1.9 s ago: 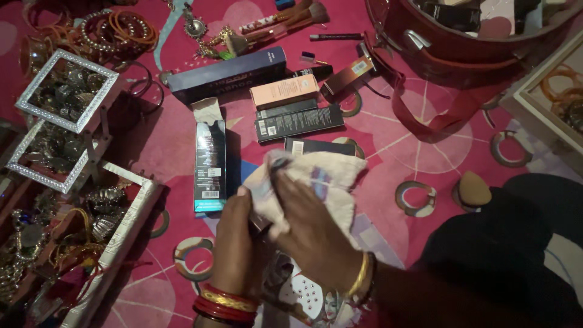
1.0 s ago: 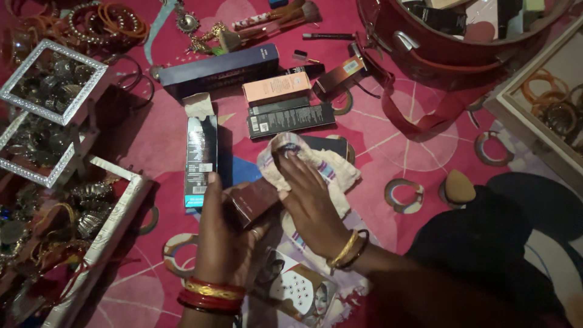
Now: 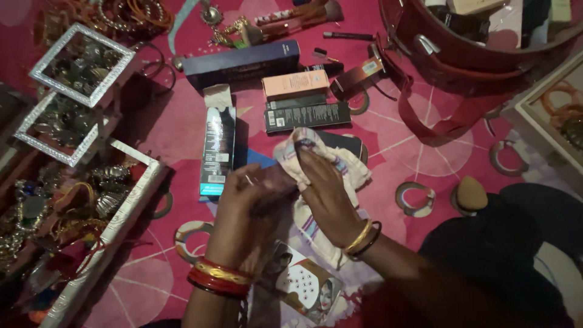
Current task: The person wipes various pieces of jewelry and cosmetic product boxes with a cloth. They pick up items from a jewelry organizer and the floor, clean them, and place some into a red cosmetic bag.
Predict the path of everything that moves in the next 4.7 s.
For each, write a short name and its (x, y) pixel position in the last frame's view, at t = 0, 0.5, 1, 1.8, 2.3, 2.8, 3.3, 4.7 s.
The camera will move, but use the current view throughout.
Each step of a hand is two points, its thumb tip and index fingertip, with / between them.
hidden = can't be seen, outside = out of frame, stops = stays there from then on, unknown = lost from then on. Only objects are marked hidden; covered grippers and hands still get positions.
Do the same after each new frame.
white cloth with purple stripes: (332, 173) (300, 173) (321, 173) (328, 203) (294, 174) (287, 180) (291, 185) (346, 194)
maroon cosmetic box: (273, 185) (272, 196) (267, 196) (281, 192) (271, 212) (273, 219) (276, 215) (316, 171)
left hand: (256, 180)/(259, 170) (242, 171)/(254, 183) (243, 169)/(264, 184) (253, 182)/(257, 170) (254, 184)/(275, 180) (241, 171)/(286, 174) (243, 164)/(285, 173) (311, 209)/(287, 147)
right hand: (305, 186)/(299, 159) (307, 196)/(308, 157) (281, 212)/(284, 170) (321, 160)/(323, 151) (283, 203)/(281, 179) (292, 224)/(288, 203) (290, 211)/(289, 195) (343, 140)/(336, 130)

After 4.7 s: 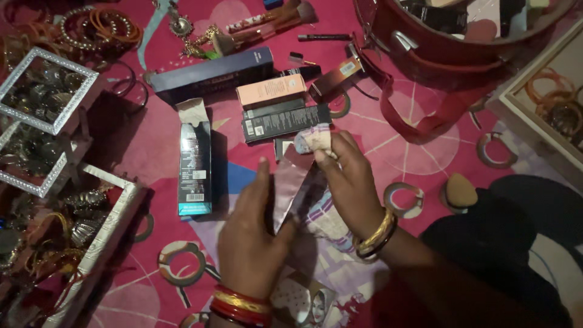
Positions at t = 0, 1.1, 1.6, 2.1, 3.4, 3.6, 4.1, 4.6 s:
white cloth with purple stripes: (326, 205) (376, 225) (376, 225) hidden hidden hidden hidden hidden
maroon cosmetic box: (293, 185) (290, 103) (473, 30) outside outside outside outside outside
left hand: (292, 223)/(261, 162) (308, 130)/(298, 109) (438, 53)/(413, 24) outside outside outside outside outside
right hand: (319, 150)/(311, 140) (326, 166)/(317, 109) (491, 58)/(488, 37) outside outside outside outside outside

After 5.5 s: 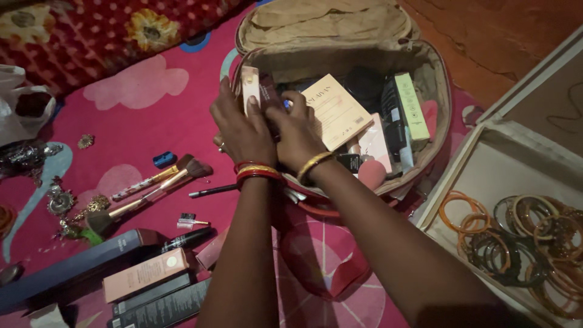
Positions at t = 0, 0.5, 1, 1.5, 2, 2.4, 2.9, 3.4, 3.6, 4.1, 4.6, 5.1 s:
maroon cosmetic box: (271, 98) (272, 111) (276, 113) (273, 108) (270, 104) (268, 102) (271, 111) stops
rose-gold makeup brush: (155, 193) (155, 193) (155, 193) (155, 193) (155, 193) (155, 193) (155, 193) (155, 193) (155, 193) (155, 193) (150, 191) (96, 273)
slim pale pink box: (251, 89) (249, 92) (250, 93) (259, 97) (254, 104) (253, 106) (255, 113) stops
left hand: (251, 99)/(222, 77) (250, 100)/(220, 82) (252, 101)/(221, 83) (261, 110)/(242, 89) (266, 117)/(240, 98) (264, 118)/(254, 92) (272, 130)/(254, 94) (198, 275)/(164, 241) outside/(100, 320) (95, 262)/(80, 245) (132, 196)/(123, 189) outside/(112, 327)
right hand: (266, 136)/(264, 111) (273, 136)/(275, 122) (309, 146)/(298, 132) (265, 135)/(265, 117) (282, 142)/(276, 128) (280, 140)/(273, 117) (280, 137)/(268, 113) (199, 299)/(183, 264) outside outside (230, 316)/(218, 261) (195, 317)/(184, 275)

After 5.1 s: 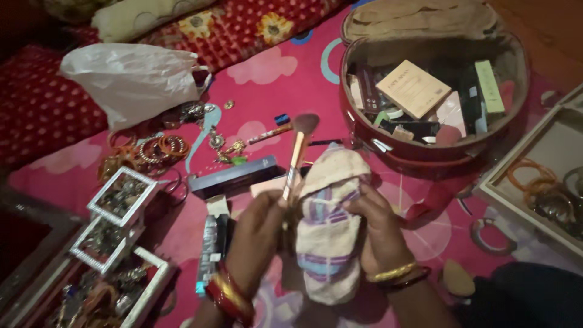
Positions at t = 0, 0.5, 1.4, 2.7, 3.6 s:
white cloth with purple stripes: (328, 223) (278, 275) (332, 267) (269, 280) (283, 289)
rose-gold makeup brush: (294, 164) (275, 240) (308, 271) (231, 278) (212, 291)
left hand: (282, 206)/(289, 207) (272, 299)/(272, 286) (309, 301)/(298, 284) (239, 282)/(231, 264) (207, 283)/(198, 282)
right hand: (347, 204)/(336, 181) (269, 272)/(265, 250) (326, 213)/(316, 213) (250, 308)/(247, 278) (244, 310)/(252, 282)

